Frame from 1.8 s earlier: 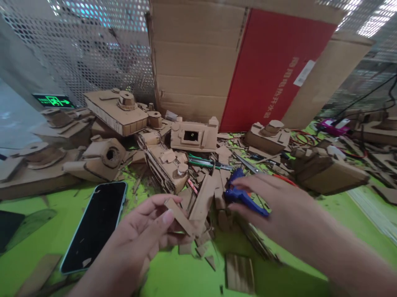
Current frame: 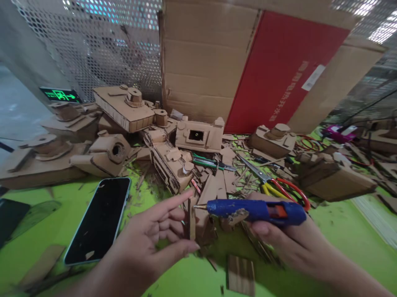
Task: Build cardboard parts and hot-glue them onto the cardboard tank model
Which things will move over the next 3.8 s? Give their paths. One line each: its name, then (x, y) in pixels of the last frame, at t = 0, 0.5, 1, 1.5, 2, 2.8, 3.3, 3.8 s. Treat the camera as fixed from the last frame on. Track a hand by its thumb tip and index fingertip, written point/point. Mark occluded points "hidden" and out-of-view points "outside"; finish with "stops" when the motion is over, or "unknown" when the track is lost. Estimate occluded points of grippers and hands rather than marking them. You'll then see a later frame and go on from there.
blue hot glue gun: (256, 212) (254, 227) (256, 229) (256, 216) (254, 229) (260, 220) (248, 200) (252, 204)
narrow cardboard strip: (192, 220) (191, 217) (192, 219) (195, 225) (193, 221) (195, 228) (190, 220) (199, 234)
left hand: (199, 240)/(188, 193) (201, 240)/(190, 192) (203, 242)/(191, 194) (206, 250)/(198, 198) (203, 251)/(192, 197) (206, 255)/(200, 197) (196, 247)/(186, 193) (208, 270)/(200, 205)
right hand: (243, 223)/(250, 233) (241, 242)/(252, 246) (246, 250)/(250, 248) (243, 234)/(255, 241) (247, 253)/(243, 245) (246, 234)/(256, 240) (253, 202)/(253, 189) (213, 233)/(209, 242)

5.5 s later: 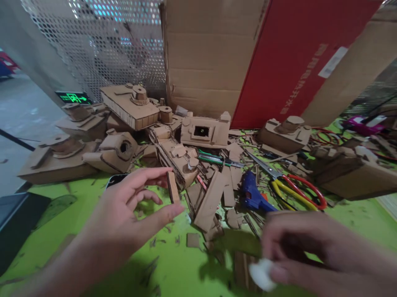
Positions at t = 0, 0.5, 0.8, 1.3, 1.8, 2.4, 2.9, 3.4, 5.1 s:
narrow cardboard strip: (173, 187) (163, 162) (161, 163) (165, 159) (169, 159) (168, 163) (166, 161) (165, 163) (165, 170)
white clip earbud: (263, 275) (228, 243) stops
left hand: (182, 204)/(168, 173) (175, 174)/(157, 156) (170, 169)/(163, 171) (165, 165)/(162, 166) (166, 163)/(165, 162) (168, 163)/(168, 154) (170, 163)/(167, 152) (169, 165)/(164, 156) (154, 162)/(165, 169)
right hand: (259, 265)/(265, 267) (227, 195)/(214, 198) (188, 171)/(170, 172) (184, 171)/(169, 166) (182, 168)/(171, 168) (184, 170)/(166, 166) (189, 171)/(168, 164) (188, 170)/(166, 162) (195, 177)/(167, 164)

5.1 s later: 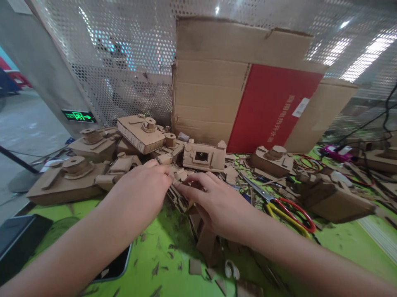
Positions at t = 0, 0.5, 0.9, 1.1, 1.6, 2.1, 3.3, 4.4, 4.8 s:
blue hot glue gun: (247, 199) (247, 199) (247, 199) (247, 199) (247, 199) (247, 199) (247, 199) (255, 215) (275, 194)
cardboard tank model with rectangular opening: (181, 186) (181, 186) (181, 186) (181, 186) (182, 186) (176, 186) (180, 191) (189, 186) (188, 186)
right hand: (200, 199)/(175, 186) (215, 196)/(193, 172) (283, 212)/(264, 192) (289, 219)/(269, 205) (242, 210)/(223, 204) (173, 177)/(173, 175) (169, 175)/(170, 178) (266, 229)/(256, 215) (263, 201)/(270, 208)

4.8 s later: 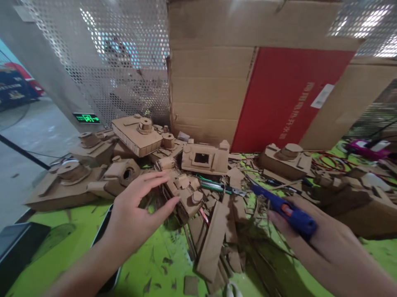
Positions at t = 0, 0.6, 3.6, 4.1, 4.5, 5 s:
blue hot glue gun: (285, 210) (261, 226) (258, 221) (277, 206) (285, 203) (275, 222)
cardboard tank model with rectangular opening: (184, 195) (180, 197) (172, 198) (167, 198) (162, 198) (155, 198)
left hand: (173, 194)/(171, 180) (171, 189)/(168, 180) (145, 179)/(152, 175) unknown
right hand: (271, 214)/(280, 222) (275, 239)/(259, 222) (266, 240)/(262, 221) (269, 213)/(277, 222) (274, 212)/(259, 219) (265, 232)/(257, 236)

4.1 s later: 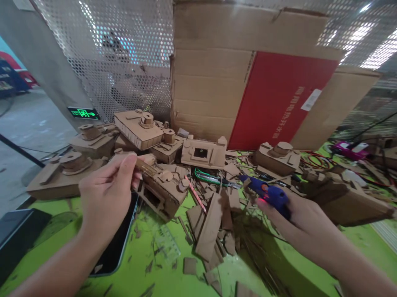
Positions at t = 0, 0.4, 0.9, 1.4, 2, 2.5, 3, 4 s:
blue hot glue gun: (268, 195) (274, 189) (266, 205) (289, 181) (283, 187) (281, 185) (265, 186) (291, 180)
cardboard tank model with rectangular opening: (169, 185) (165, 185) (160, 185) stops
right hand: (261, 200)/(268, 209) (266, 197)/(252, 205) (257, 214)/(250, 219) (279, 187)/(274, 202) (275, 195)/(264, 205) (274, 193)/(260, 202) (261, 195)/(261, 196) (292, 183)/(266, 198)

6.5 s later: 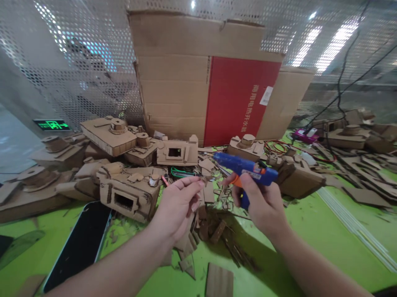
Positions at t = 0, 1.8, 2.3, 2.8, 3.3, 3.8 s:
blue hot glue gun: (246, 168) hidden hidden (240, 169) (237, 170) (237, 176)
short cardboard strip: (218, 231) (218, 231) (218, 231) (218, 231) (195, 215) (168, 196)

